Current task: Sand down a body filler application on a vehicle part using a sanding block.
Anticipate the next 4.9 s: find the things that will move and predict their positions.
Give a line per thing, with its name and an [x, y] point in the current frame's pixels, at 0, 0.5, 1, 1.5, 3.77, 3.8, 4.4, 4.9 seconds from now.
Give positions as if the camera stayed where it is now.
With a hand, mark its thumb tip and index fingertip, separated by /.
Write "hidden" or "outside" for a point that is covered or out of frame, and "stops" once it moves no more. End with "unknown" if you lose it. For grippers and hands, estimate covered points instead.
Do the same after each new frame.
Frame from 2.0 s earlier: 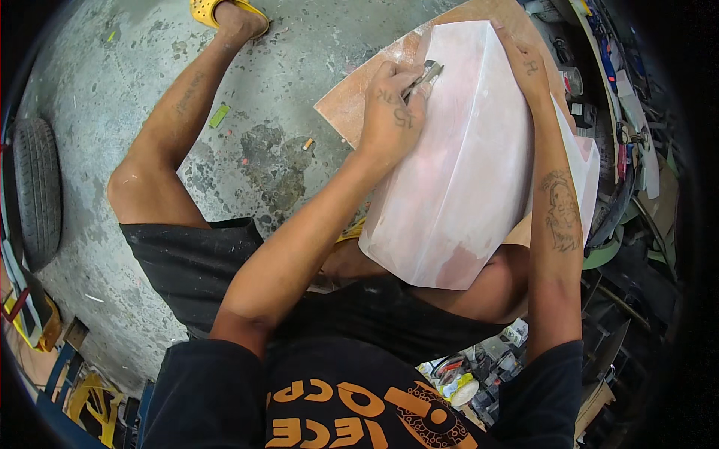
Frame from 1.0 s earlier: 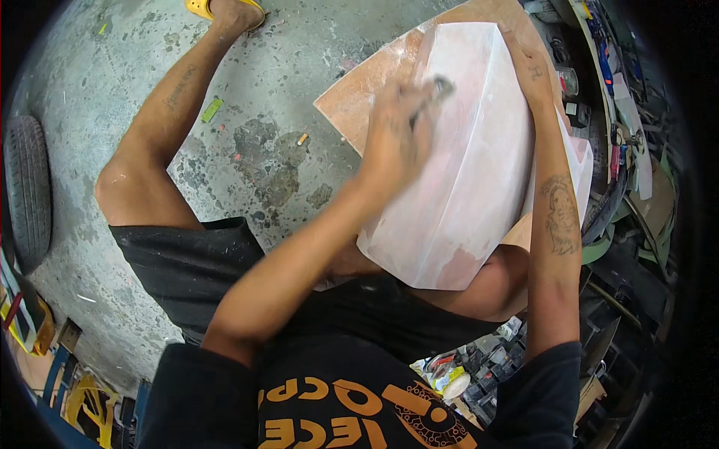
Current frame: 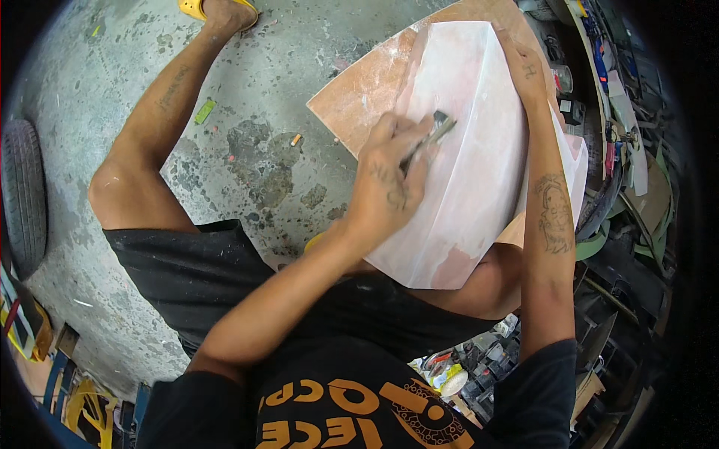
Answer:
narrow beige sanding block: [434, 137] [410, 119] [404, 114] [438, 151] [405, 66] [403, 69] [401, 83] [416, 155]
worn gray sandpaper sheet: [438, 127] [417, 110] [410, 104] [443, 139] [409, 60] [408, 62] [406, 74] [421, 145]
left hand: [426, 132]/[430, 106] [413, 144]/[419, 116] [409, 125]/[413, 96] [434, 144]/[439, 118] [421, 113]/[425, 88] [418, 107]/[421, 82] [408, 114]/[411, 87] [410, 156]/[415, 128]
right hand: [496, 28]/[490, 39] [490, 23]/[482, 32] [489, 21]/[482, 23] [495, 28]/[489, 38] [485, 24]/[482, 33] [483, 23]/[480, 33] [484, 19]/[479, 29] [484, 23]/[487, 24]

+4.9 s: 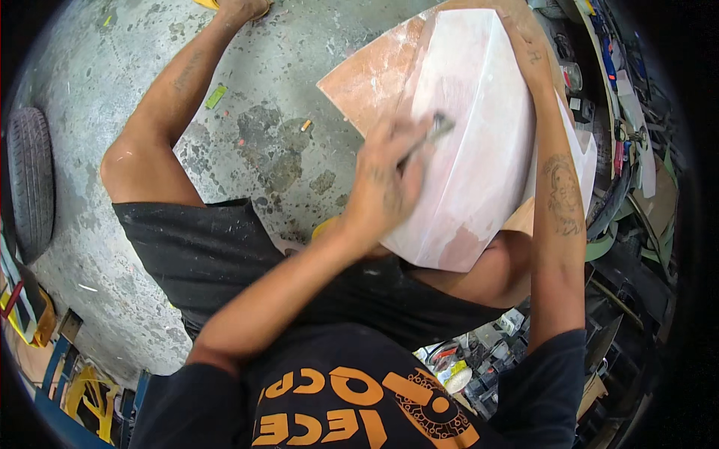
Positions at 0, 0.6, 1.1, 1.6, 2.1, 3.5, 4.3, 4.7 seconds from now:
narrow beige sanding block: [430, 138] [430, 131] [413, 49] [316, 104] [325, 101] [304, 109] [366, 168] [313, 172]
worn gray sandpaper sheet: [436, 128] [436, 121] [413, 53] [319, 97] [327, 95] [385, 85] [389, 222] [345, 214]
left hand: [424, 138]/[430, 112] [426, 125]/[428, 101] [415, 72]/[414, 54] [317, 103]/[318, 92] [323, 102]/[324, 91] [282, 84]/[304, 64] [365, 209]/[369, 128] [334, 200]/[322, 134]
right hand: [498, 19]/[501, 21] [503, 25]/[494, 14] [510, 19]/[499, 23] [472, 145]/[451, 102] [483, 93]/[471, 45] [416, 90]/[441, 88] [418, 224]/[440, 173] [380, 214]/[398, 182]

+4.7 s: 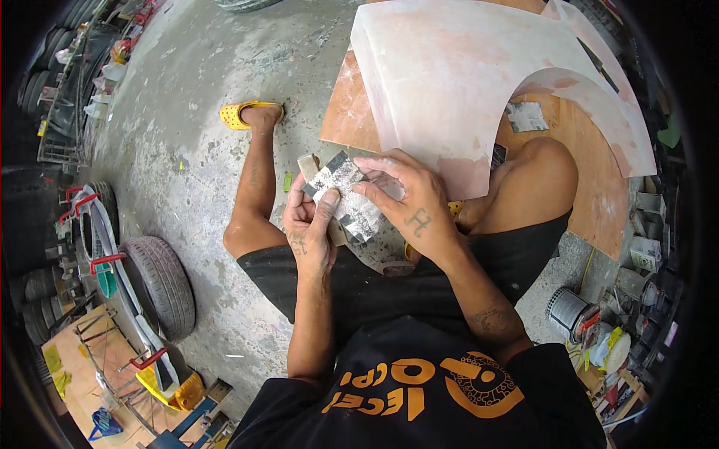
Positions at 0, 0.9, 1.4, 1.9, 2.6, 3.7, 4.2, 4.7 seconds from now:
narrow beige sanding block: [317, 184] [312, 184] [336, 234] [328, 226] [323, 228] [309, 205] [308, 211] [326, 230]
worn gray sandpaper sheet: [346, 198] [340, 202] [329, 202] [315, 200] [330, 196] [328, 201] [326, 189] [335, 196]
left hand: [334, 193]/[314, 163] [325, 194]/[308, 171] [305, 204]/[323, 179] [286, 194]/[309, 176] [304, 195]/[313, 173] [294, 198]/[305, 173] [294, 201]/[297, 174] [293, 203]/[319, 185]
right hand: [363, 185]/[362, 160] [345, 193]/[344, 173] [340, 186]/[342, 177] [351, 209]/[332, 204] [334, 197]/[338, 182] [333, 198]/[334, 179] [335, 182]/[339, 163] [332, 188]/[333, 160]

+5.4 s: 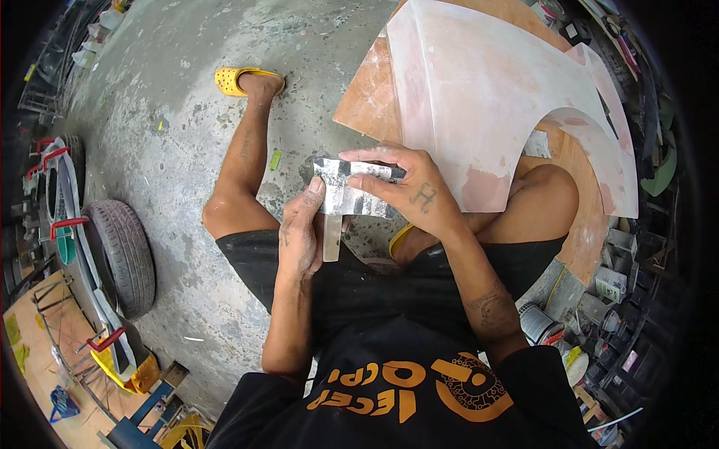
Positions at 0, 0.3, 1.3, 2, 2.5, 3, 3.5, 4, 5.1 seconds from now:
narrow beige sanding block: [333, 227] [335, 227] [332, 234] [336, 202] [397, 193] [398, 125] [396, 130] [396, 106] [407, 107]
worn gray sandpaper sheet: [356, 187] [354, 188] [358, 195] [332, 177] [399, 182] [402, 115] [403, 120] [402, 98] [410, 99]
left hand: [314, 183]/[338, 180] [309, 182]/[339, 179] [313, 187]/[335, 181] [336, 203]/[339, 185] [413, 208]/[398, 162] [403, 127]/[397, 119] [411, 132]/[401, 122] [408, 115]/[401, 113] [416, 109]/[406, 110]
right hand: [354, 184]/[346, 158] [353, 182]/[346, 157] [353, 189]/[342, 166] [365, 200]/[354, 176] [419, 199]/[418, 160] [451, 12]/[455, 0] [422, 15]/outside stops

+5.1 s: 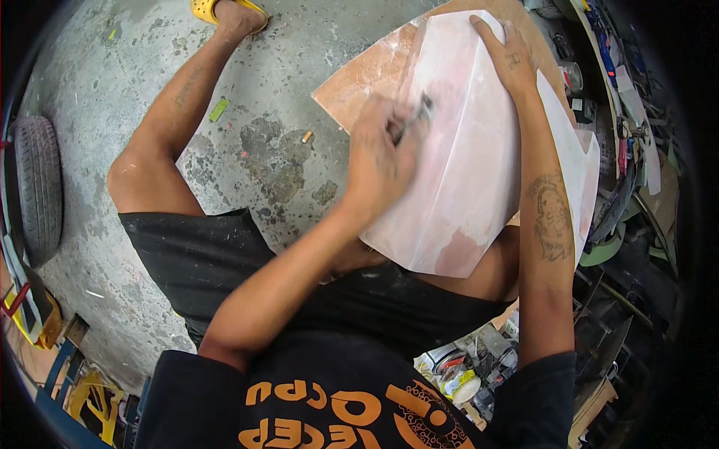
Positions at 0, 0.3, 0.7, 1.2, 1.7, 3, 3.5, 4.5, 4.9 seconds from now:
narrow beige sanding block: [411, 121] [417, 135] [394, 106] [396, 115] [394, 123] [405, 146] [406, 73] [411, 91] [405, 78]
worn gray sandpaper sheet: [419, 113] [426, 127] [406, 98] [407, 106] [405, 114] [419, 137] [414, 65] [420, 85] [412, 71]
left hand: [420, 129]/[408, 124] [420, 135]/[412, 130] [412, 124]/[403, 117] [413, 131]/[405, 123] [411, 133]/[403, 125] [411, 141]/[407, 130] [425, 94]/[412, 90] [422, 112]/[417, 105] [419, 99]/[414, 93]

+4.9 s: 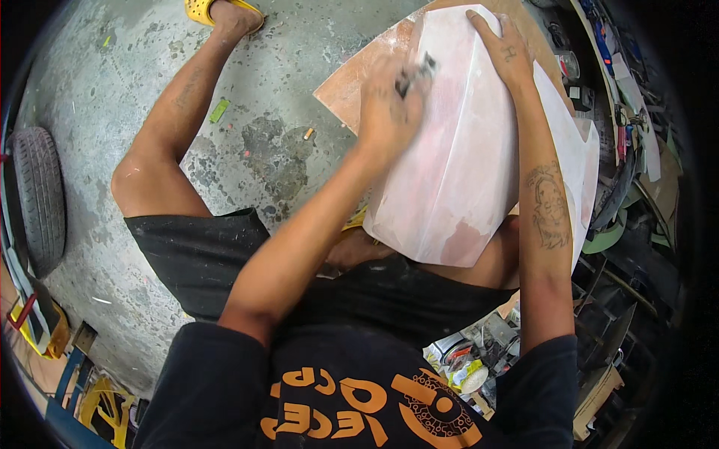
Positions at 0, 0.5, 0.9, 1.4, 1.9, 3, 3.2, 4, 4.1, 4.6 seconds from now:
narrow beige sanding block: [416, 76] [421, 92] [412, 75] [418, 112] [422, 137] [426, 81] [432, 107] [412, 64] [395, 43] [549, 208]
worn gray sandpaper sheet: [422, 70] [429, 85] [420, 68] [426, 107] [433, 130] [435, 74] [442, 102] [424, 59] [405, 35] [583, 198]
left hand: [430, 97]/[424, 91] [433, 92]/[424, 84] [430, 90]/[420, 82] [429, 116]/[423, 104] [419, 132]/[423, 119] [443, 100]/[434, 90] [448, 106]/[437, 97] [414, 68]/[401, 61] [398, 47]/[391, 45] [569, 218]/[570, 181]
right hand: [473, 23]/[500, 18] [476, 20]/[502, 15] [478, 21]/[504, 17] [476, 20]/[503, 17] [480, 22]/[507, 19] [474, 20]/[502, 19] [473, 20]/[498, 17] [483, 7]/[502, 4] [444, 2]/outside [600, 206]/[596, 190]

